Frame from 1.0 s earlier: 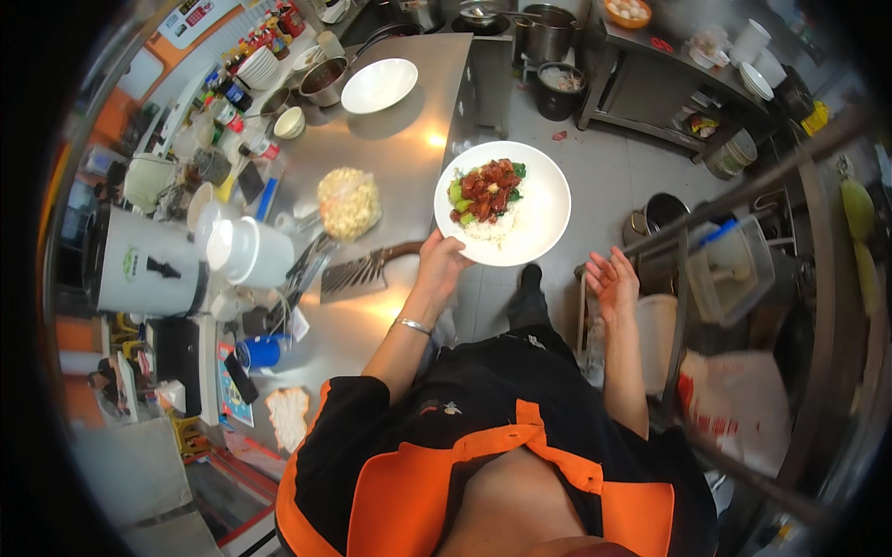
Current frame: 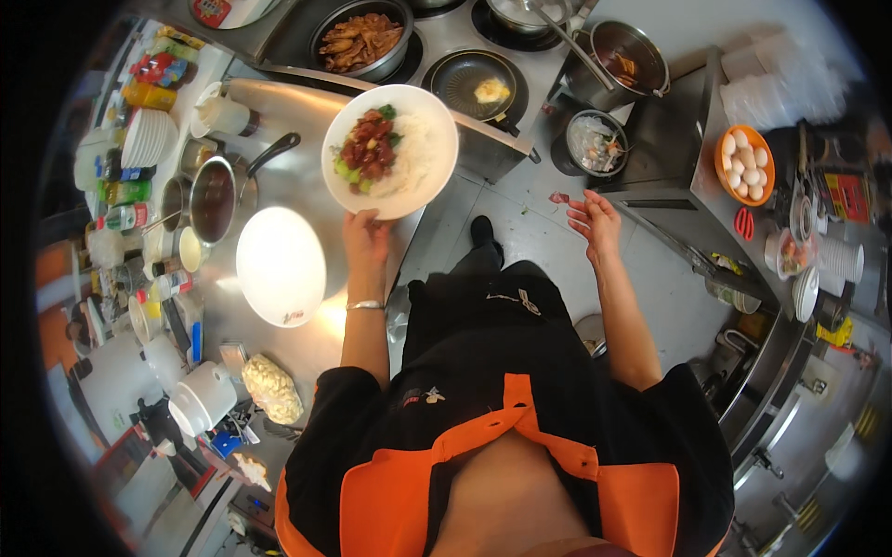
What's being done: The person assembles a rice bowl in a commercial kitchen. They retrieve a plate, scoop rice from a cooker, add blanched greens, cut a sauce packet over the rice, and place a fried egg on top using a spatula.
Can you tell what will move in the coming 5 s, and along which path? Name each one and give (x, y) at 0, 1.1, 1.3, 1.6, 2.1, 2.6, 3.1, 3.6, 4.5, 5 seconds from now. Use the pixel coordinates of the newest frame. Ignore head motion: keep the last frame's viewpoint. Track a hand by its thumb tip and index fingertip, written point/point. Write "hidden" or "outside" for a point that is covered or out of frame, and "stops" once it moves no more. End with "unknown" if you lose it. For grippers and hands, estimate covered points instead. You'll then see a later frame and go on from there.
white plate of rice, braised pork and greens: (390, 152) (383, 139) (383, 139) (383, 137) (378, 148) (377, 154) (378, 155) (376, 165) (382, 154) (383, 141)
metal tongs: hidden (214, 93) (208, 94) (333, 5) (507, 67) (503, 85) (499, 90) (487, 89) (503, 67) (434, 72)
fried egg: (491, 92) (491, 92) (491, 92) (491, 92) (491, 92) (484, 104) (471, 112) (462, 109) (477, 80) (395, 102)
left hand: (377, 211)/(367, 189) (373, 218)/(354, 203) (373, 210)/(355, 204) (371, 204)/(351, 206) (363, 218)/(339, 222) (359, 222)/(337, 233) (350, 230)/(337, 236) (347, 241)/(335, 245) (359, 229)/(339, 238) (364, 214)/(349, 212)
right hand: (591, 202)/(587, 195) (229, 95)/(226, 84) (231, 81)/(233, 74) (363, 13)/(350, 24) (519, 67)/(527, 67) (517, 77)/(522, 78) (511, 85)/(515, 88) (500, 82)/(501, 85) (521, 64)/(521, 68) (467, 56)/(462, 64)

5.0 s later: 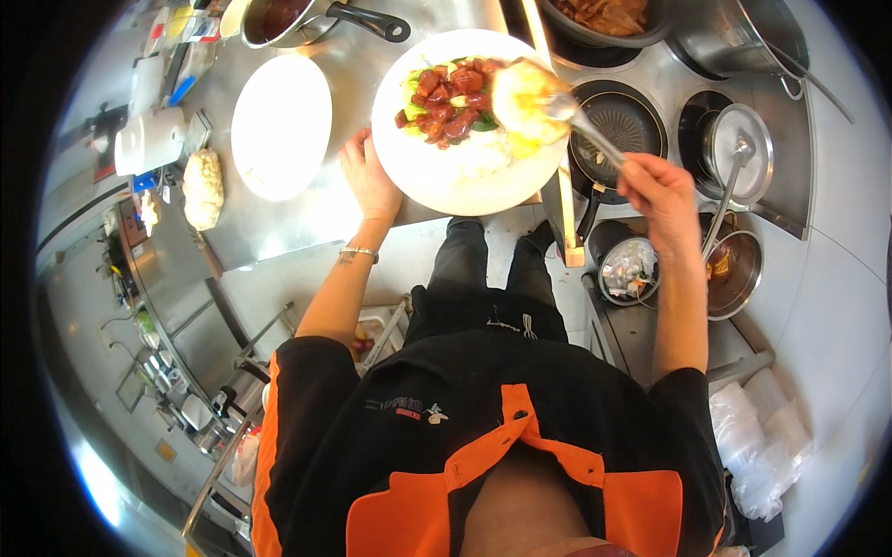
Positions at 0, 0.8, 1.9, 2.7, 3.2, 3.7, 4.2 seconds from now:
white plate of rice, braised pork and greens: (470, 123) (458, 123) (454, 124) (441, 115) (430, 110) (399, 105) (356, 106)
metal tongs: (590, 132) (661, 156) (636, 176) (585, 176) (750, 262) (739, 308) hidden
fried egg: (527, 102) (492, 116) (489, 118) (480, 101) (456, 99) (415, 90) (362, 86)
left hand: (389, 150)/(379, 134) (386, 146)/(358, 131) (386, 145)/(358, 135) (398, 148)/(363, 127) (392, 146)/(357, 126) (353, 174)/(341, 153) (396, 302)/(409, 279)
right hand: (630, 166)/(618, 159) (670, 188)/(675, 183) (642, 205)/(641, 204) (599, 221)/(601, 196) (740, 299)/(735, 283) (734, 317)/(728, 323) (720, 289)/(716, 297)

